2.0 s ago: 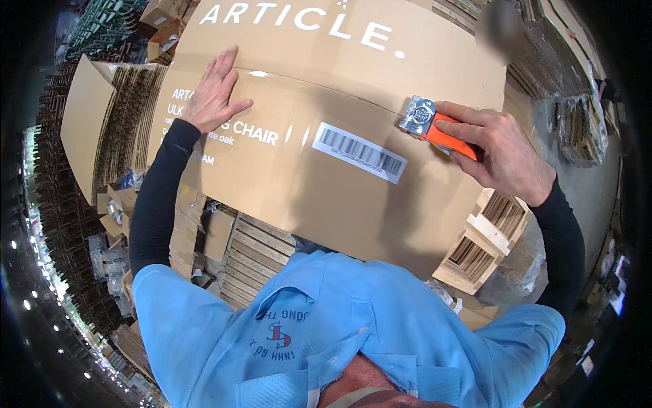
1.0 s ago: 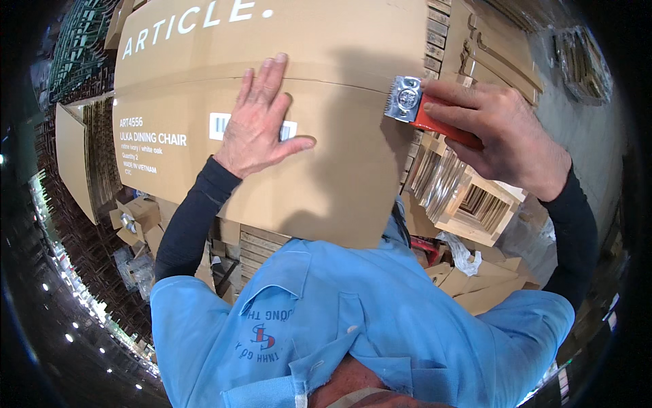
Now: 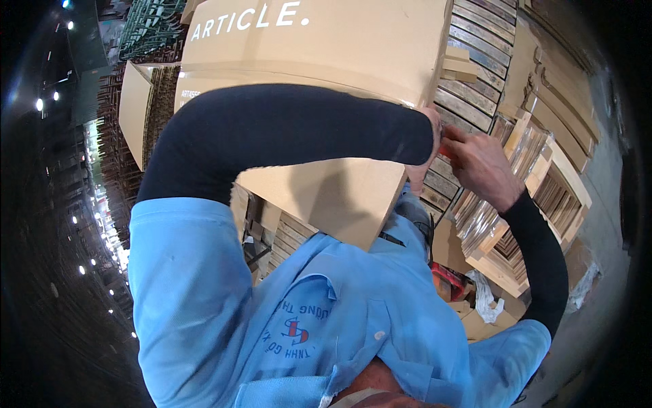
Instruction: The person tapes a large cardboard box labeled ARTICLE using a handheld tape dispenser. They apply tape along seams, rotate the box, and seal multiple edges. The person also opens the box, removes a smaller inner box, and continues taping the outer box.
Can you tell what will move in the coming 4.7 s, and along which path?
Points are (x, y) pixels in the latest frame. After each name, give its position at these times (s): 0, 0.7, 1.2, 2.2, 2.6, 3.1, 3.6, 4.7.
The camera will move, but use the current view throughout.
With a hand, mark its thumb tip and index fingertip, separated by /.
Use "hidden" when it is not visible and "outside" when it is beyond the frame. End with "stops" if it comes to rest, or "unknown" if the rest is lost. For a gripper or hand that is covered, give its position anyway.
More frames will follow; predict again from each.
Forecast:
orange tape dispenser with tape roll: (446, 146) (499, 124) (412, 45) (467, 131) (466, 235) (456, 240) (445, 246) (426, 292)
left hand: (412, 196)/(409, 144) (447, 284)/(460, 263) (330, 79)/(306, 74) (451, 170)/(452, 147) (311, 79)/(294, 50) (272, 101)/(257, 91) (353, 237)/(359, 197) (354, 282)/(365, 248)
right hand: (457, 156)/(453, 151) (502, 134)/(504, 107) (388, 31)/(402, 25) (468, 136)/(468, 128) (467, 248)/(474, 223) (336, 220)/(337, 214) (455, 265)/(449, 251) (424, 298)/(445, 296)

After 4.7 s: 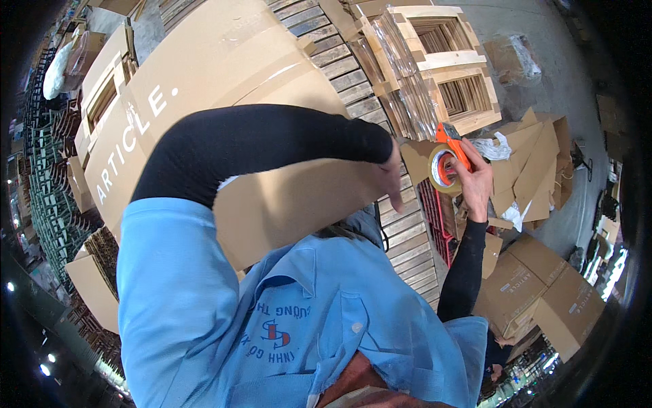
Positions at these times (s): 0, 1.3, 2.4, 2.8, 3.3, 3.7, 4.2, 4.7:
orange tape dispenser with tape roll: (448, 158) (406, 148) (301, 35) (295, 34) (300, 35) (310, 41) (405, 160) (427, 237)
left hand: (401, 212)/(376, 191) (372, 100)/(370, 87) outside outside outside outside outside outside
right hand: (453, 160)/(460, 143) (419, 178)/(412, 152) (301, 34)/(299, 18) (296, 29)/(298, 13) (299, 29)/(299, 12) (312, 35)/(314, 20) (410, 182)/(412, 146) (431, 264)/(434, 236)

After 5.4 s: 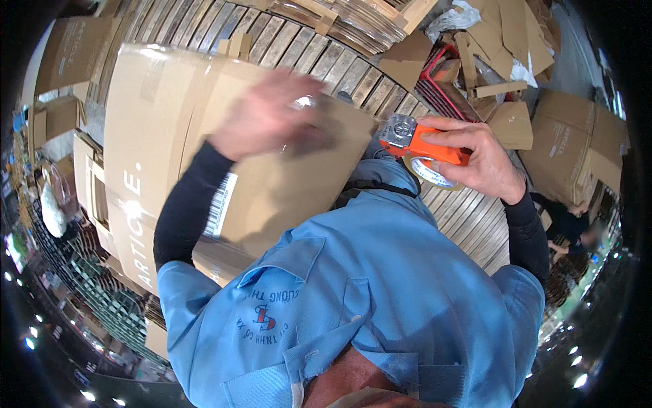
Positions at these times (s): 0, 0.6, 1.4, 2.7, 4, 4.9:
large ARTICLE cardboard box: (199, 133) (199, 133) (199, 133) (199, 133) (199, 133) (221, 166)
orange tape dispenser with tape roll: (423, 148) (442, 134) (420, 136) (389, 93) (435, 86) (345, 192)
left hand: (297, 118)/(299, 103) (376, 158)/(377, 147) (135, 47)/(133, 46) (172, 89)/(163, 80) (334, 203)/(327, 199) (238, 325)/(238, 309)
right hand: (438, 167)/(424, 138) (440, 136)/(432, 122) (420, 134)/(414, 123) (387, 90)/(386, 79) (450, 85)/(436, 76) (364, 199)/(359, 143)

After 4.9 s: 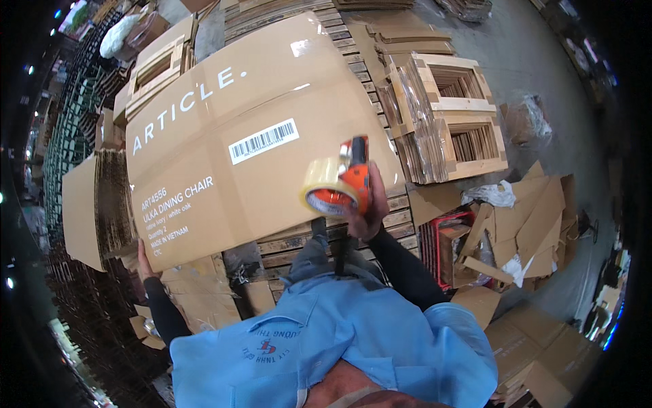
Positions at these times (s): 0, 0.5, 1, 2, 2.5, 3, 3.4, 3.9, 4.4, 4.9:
large ARTICLE cardboard box: (255, 138) (296, 173) (316, 213) (285, 272) stops
orange tape dispenser with tape roll: (339, 184) (466, 67) (487, 278) (339, 388) (344, 320) (320, 323) (299, 332) (279, 340) (243, 283) (240, 318)
left hand: (138, 240)/(151, 232) (265, 292)/(285, 274) (356, 295)/(384, 291) (352, 247)/(357, 225) (354, 248)/(361, 222) (317, 301)/(337, 300) (323, 266)/(344, 276) (266, 214)/(277, 204) (294, 193)/(298, 173) (277, 249)/(289, 232)
right hand: (347, 200)/(375, 160) (471, 75)/(478, 66) (489, 295)/(500, 270) (334, 398)/(364, 393) (345, 309)/(362, 305) (307, 329)/(322, 325) (317, 304)/(323, 303) (277, 341)/(290, 333) (240, 284)/(258, 274) (235, 326)/(241, 318)

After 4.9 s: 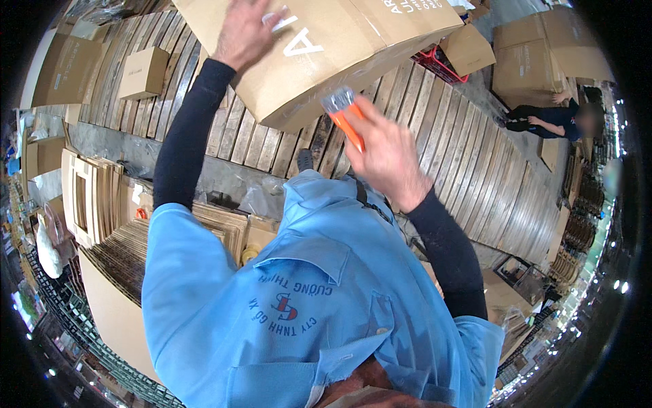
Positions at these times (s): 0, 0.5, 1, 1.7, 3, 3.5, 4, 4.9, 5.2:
orange tape dispenser with tape roll: (345, 117) (363, 135) (383, 153) (404, 161) (381, 91) (375, 92) (377, 93) (492, 44) (494, 43)
left hand: (290, 26)/(281, 3) (295, 121)/(313, 102) (322, 125)/(331, 131) (344, 153)/(360, 153) (262, 135)/(266, 145) (251, 141)/(225, 161) (269, 87)/(243, 100) (232, 114)/(211, 122) (228, 121)/(192, 135)
right hand: (355, 139)/(347, 115) (325, 132)/(327, 129) (393, 172)/(385, 153) (425, 173)/(412, 164) (415, 91)/(387, 87) (411, 90)/(380, 86) (412, 92)/(381, 87) (509, 54)/(498, 42) (511, 53)/(500, 41)

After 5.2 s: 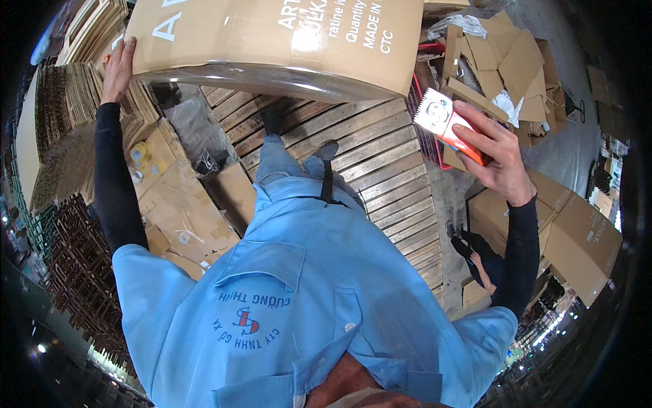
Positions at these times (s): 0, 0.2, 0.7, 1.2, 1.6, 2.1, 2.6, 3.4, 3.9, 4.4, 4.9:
large ARTICLE cardboard box: (275, 31) (275, 31) (275, 31) (275, 31) (275, 31) (275, 31) (275, 31) (275, 31) (275, 31) outside outside
orange tape dispenser with tape roll: (448, 124) (447, 121) (440, 125) (470, 140) outside outside outside (384, 6) (409, 5) (444, 23) (505, 48)
left hand: (132, 43)/(121, 38) (130, 45)/(120, 39) (130, 47)/(122, 39) (121, 53)/(111, 49) (109, 91)/(106, 81) (149, 68)/(137, 88) (418, 114)/(399, 92) (408, 123)/(399, 105) (374, 109)/(369, 101) (163, 59)/(191, 44) (288, 124)/(274, 94)
right hand: (466, 157)/(456, 126) (464, 154)/(454, 125) (459, 155)/(444, 125) (477, 137)/(477, 119) outside outside outside (408, 4)/outside (425, 5)/outside (460, 30)/(459, 21) (520, 58)/(516, 49)

